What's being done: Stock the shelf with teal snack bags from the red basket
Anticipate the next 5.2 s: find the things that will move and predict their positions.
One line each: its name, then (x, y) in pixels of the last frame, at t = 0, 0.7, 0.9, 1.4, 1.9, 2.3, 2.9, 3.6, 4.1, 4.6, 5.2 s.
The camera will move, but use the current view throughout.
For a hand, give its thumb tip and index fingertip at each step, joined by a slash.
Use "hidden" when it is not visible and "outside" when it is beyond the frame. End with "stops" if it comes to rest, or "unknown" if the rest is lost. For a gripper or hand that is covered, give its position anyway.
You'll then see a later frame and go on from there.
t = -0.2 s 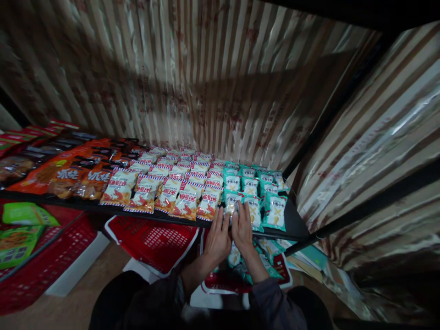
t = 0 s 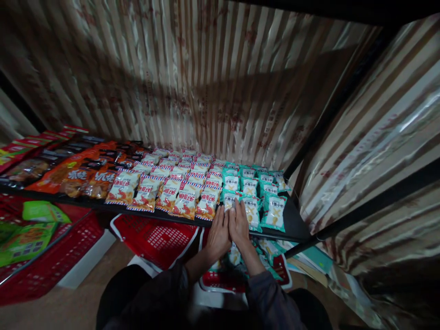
left hand: (228, 230)/(229, 211) (230, 228)/(228, 209) (229, 228)/(228, 209) (224, 221)/(228, 206) (226, 220)/(228, 205) (228, 220)/(227, 205) (231, 221)/(233, 206) (231, 220)/(232, 204) (233, 221)/(236, 204) (236, 221)/(237, 205) (238, 221)/(239, 206)
right hand: (233, 210)/(234, 200) (231, 208)/(232, 198) (231, 207)/(232, 197) (237, 201)/(237, 191) (236, 200)/(236, 191) (248, 209)/(250, 197) (242, 213)/(252, 203) (247, 210)/(255, 199) (246, 211)/(252, 199) stops

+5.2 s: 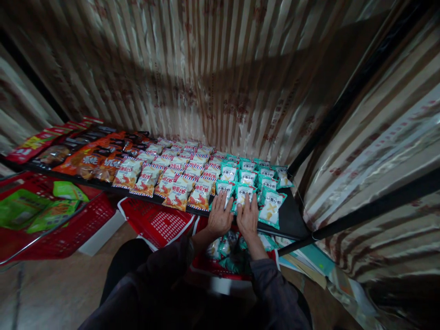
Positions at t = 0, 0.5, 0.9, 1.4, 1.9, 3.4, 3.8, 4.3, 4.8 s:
left hand: (231, 212)/(233, 197) (233, 213)/(236, 199) (237, 216)/(241, 202) (237, 217)/(241, 202) (211, 214)/(213, 200) (178, 205)/(180, 195) (179, 202)/(182, 193) stops
right hand: (240, 204)/(247, 193) (251, 208)/(259, 196) (264, 204)/(281, 198) (263, 204)/(277, 197) (228, 225)/(236, 210) (195, 201)/(196, 192) (194, 201)/(195, 191) (190, 202)/(194, 190) (190, 202)/(193, 190)

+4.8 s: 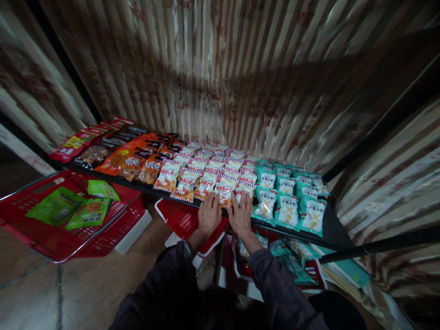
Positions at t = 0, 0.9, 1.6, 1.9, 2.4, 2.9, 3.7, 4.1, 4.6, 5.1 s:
left hand: (218, 206)/(218, 195) (220, 208)/(220, 194) (223, 209)/(225, 195) (224, 209)/(226, 195) (223, 208)/(226, 194) (224, 208)/(226, 194) (224, 208)/(225, 194) (222, 208)/(224, 195) (221, 207)/(220, 193) (209, 205)/(211, 192)
right hand: (229, 206)/(232, 193) (230, 207)/(232, 194) (231, 207)/(232, 195) (232, 208)/(233, 195) (234, 209)/(234, 197) (234, 209)/(234, 197) (229, 215)/(235, 201) (221, 209)/(226, 194) (218, 209)/(224, 193) unknown

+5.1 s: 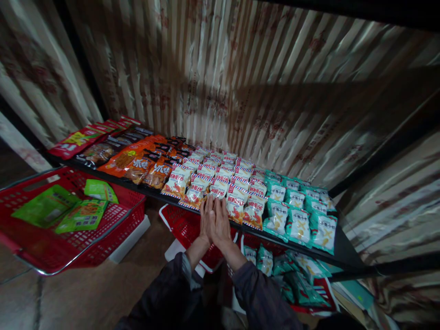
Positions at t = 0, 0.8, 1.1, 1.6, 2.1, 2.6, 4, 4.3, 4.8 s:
left hand: (217, 215)/(221, 201) (218, 213)/(218, 200) (203, 194)/(199, 181) (202, 192)/(197, 181) (200, 191)/(198, 181) (183, 180)/(178, 174) (247, 211)/(249, 198) (253, 213)/(253, 199) (276, 226)/(275, 212)

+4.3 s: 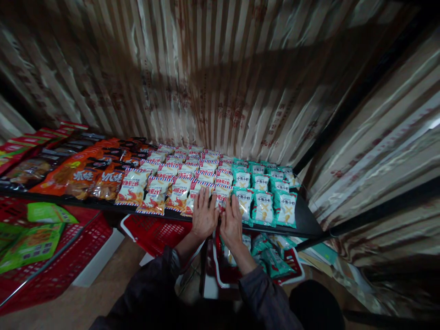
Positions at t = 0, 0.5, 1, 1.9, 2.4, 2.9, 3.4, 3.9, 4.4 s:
left hand: (217, 208)/(216, 193) (239, 216)/(239, 202) (239, 215)/(239, 203) (240, 219)/(239, 203) (260, 223)/(259, 207) (259, 220)/(259, 206) (261, 221)/(260, 208) (261, 220)/(260, 207) (262, 223)/(265, 208)
right hand: (225, 213)/(227, 198) (246, 213)/(247, 202) (246, 209)/(244, 199) (258, 216)/(260, 201) (271, 217)/(269, 206) (268, 214)/(267, 204) (264, 213)/(265, 201) (264, 215)/(267, 201) (279, 219)/(284, 204)

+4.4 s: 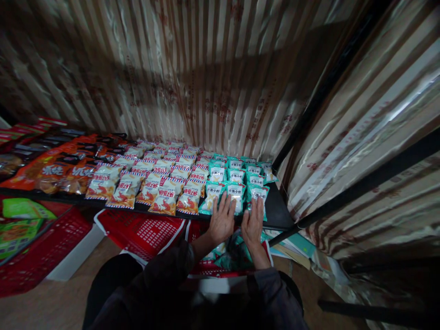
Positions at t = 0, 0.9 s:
left hand: (232, 216)/(235, 201) (249, 222)/(253, 208)
right hand: (247, 212)/(253, 198) (259, 208)/(263, 198)

